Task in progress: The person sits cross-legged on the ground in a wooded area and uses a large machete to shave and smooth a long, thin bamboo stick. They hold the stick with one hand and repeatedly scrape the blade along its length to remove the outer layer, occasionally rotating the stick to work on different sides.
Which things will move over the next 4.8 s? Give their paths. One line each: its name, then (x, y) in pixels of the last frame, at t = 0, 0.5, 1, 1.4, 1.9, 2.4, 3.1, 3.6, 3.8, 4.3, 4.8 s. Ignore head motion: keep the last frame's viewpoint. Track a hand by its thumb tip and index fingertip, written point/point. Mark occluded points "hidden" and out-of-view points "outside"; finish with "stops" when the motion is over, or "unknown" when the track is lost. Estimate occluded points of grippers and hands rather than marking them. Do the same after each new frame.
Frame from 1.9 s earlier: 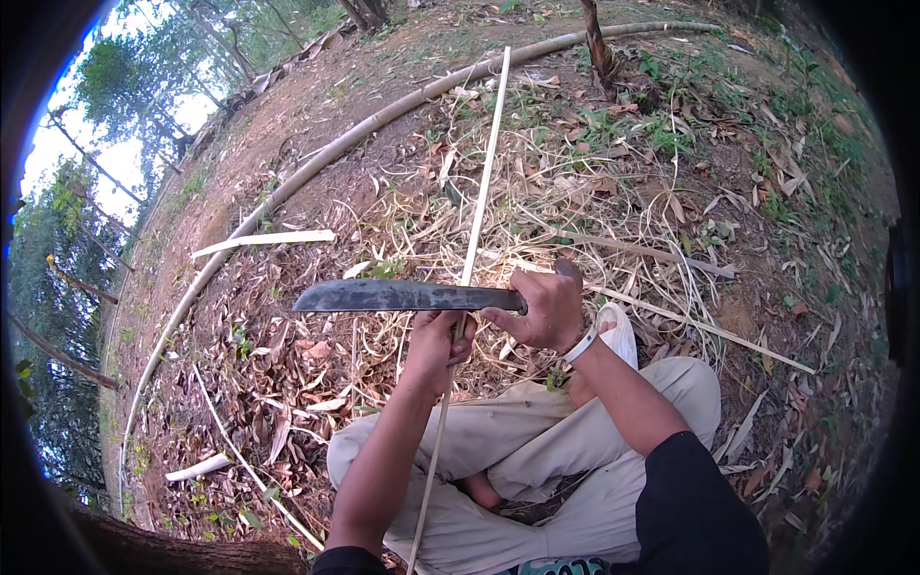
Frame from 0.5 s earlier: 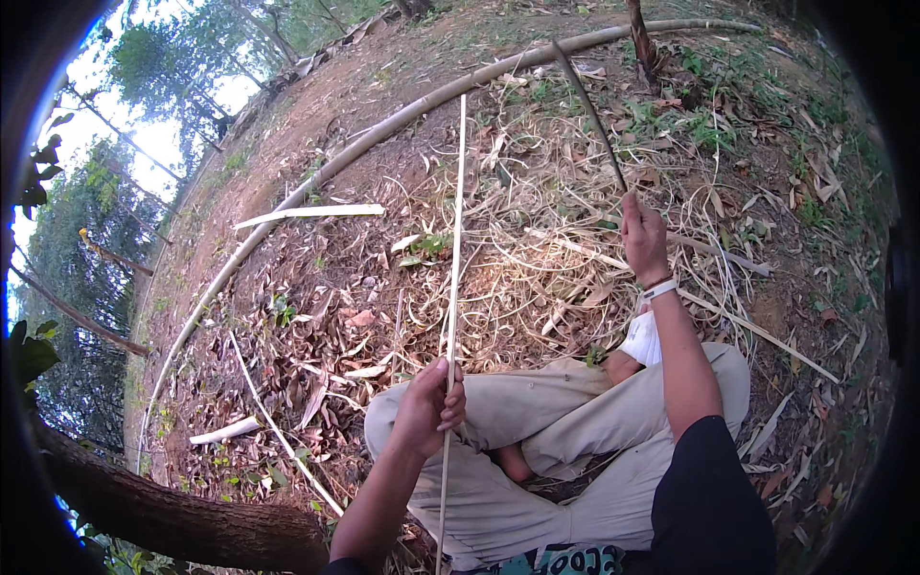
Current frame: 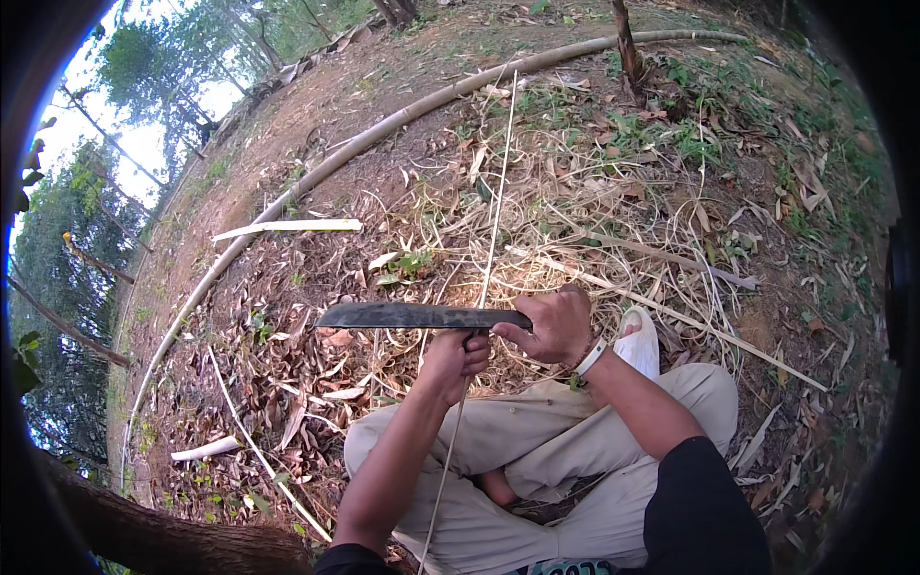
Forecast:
machete with wooden handle: (446, 318) (618, 181) (436, 315) (439, 329) (497, 265) (496, 215) (437, 352) (583, 173) (460, 242) (471, 254) (576, 192)
long thin bamboo stick: (482, 302) (440, 376) (471, 299) (478, 311) (456, 352) (430, 363) (468, 325) (427, 362) (454, 328) (491, 330) (524, 334)
left hand: (473, 317)/(482, 329) (434, 414)/(450, 428) (471, 327)/(478, 337) (478, 339)/(479, 338) (454, 405)/(447, 416) (429, 379)/(442, 381) (463, 359)/(464, 367) (423, 395)/(443, 387) (445, 337)/(463, 321) (476, 332)/(503, 338) (493, 380)/(514, 378)
right hand: (497, 325)/(531, 320) (625, 213)/(627, 249) (488, 330)/(520, 327) (488, 338)/(524, 329) (550, 278)/(576, 284) (548, 261)/(566, 283) (494, 349)/(527, 332) (609, 216)/(618, 257) (521, 279)/(544, 301) (517, 279)/(506, 297) (595, 221)/(579, 254)

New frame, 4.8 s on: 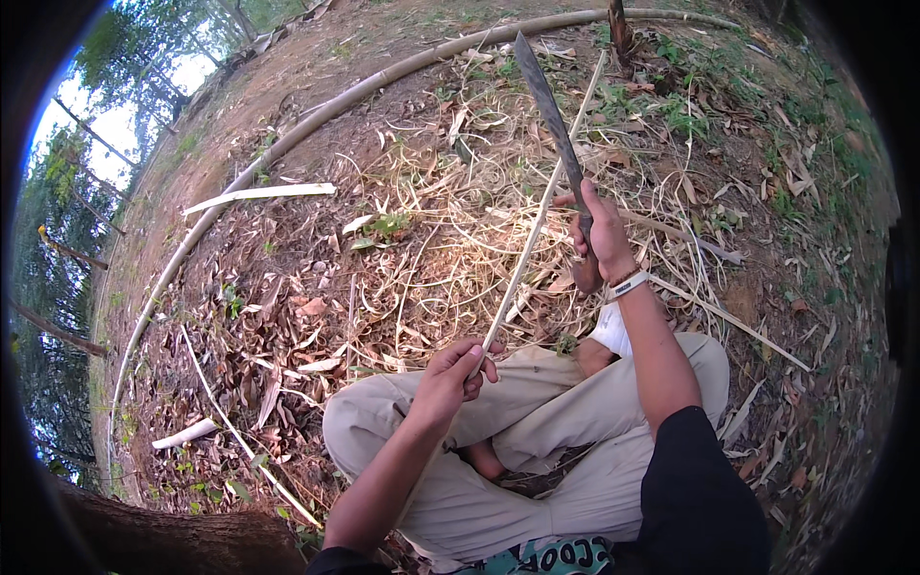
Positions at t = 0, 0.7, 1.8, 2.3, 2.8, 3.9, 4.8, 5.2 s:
machete with wooden handle: (565, 151) (475, 336) (470, 324) (486, 261) (472, 333) (566, 180) (670, 187) (616, 175)
long thin bamboo stick: (509, 298) (487, 319) (475, 337) (478, 331) (478, 313) (482, 317) (355, 339) (475, 273)
left hand: (478, 347)/(499, 344) (479, 346)/(485, 361) (474, 350)/(478, 366) (474, 347)/(479, 367) (474, 357)/(479, 378) (382, 501)/(381, 518) (329, 528)/(336, 534) (452, 361)/(470, 376)
right hand: (584, 182)/(566, 215) (526, 333)/(550, 322) (522, 302)/(549, 300) (528, 276)/(556, 280) (521, 309)/(546, 299) (596, 202)/(612, 216) (666, 184)/(663, 209) (635, 173)/(614, 214)

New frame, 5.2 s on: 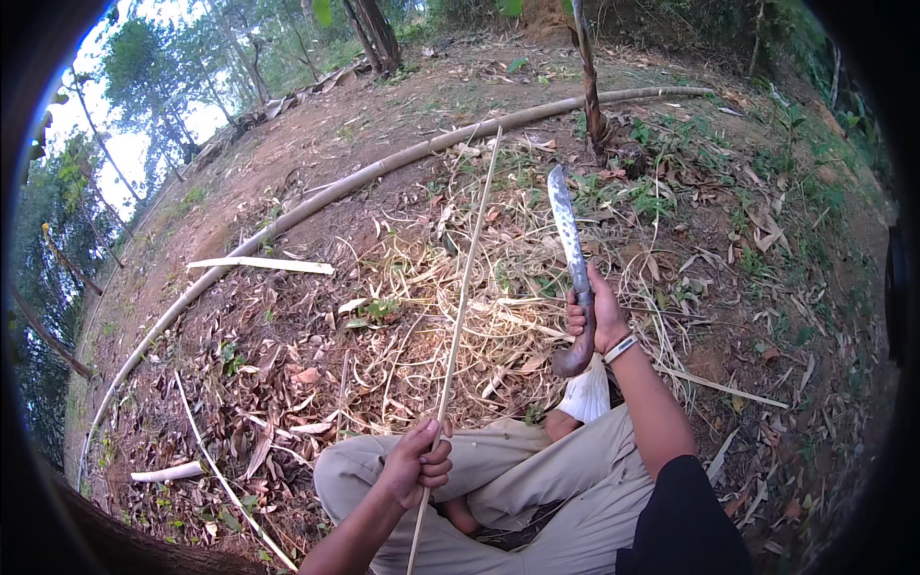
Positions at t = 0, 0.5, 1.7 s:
machete with wooden handle: (576, 266) (574, 270) (439, 380)
long thin bamboo stick: (453, 352) (529, 336) (470, 355)
left hand: (431, 424)/(447, 436) (487, 435)/(489, 447) (463, 375)/(467, 386)
right hand: (594, 262)/(575, 300) (560, 287)/(552, 292) (506, 372)/(513, 363)

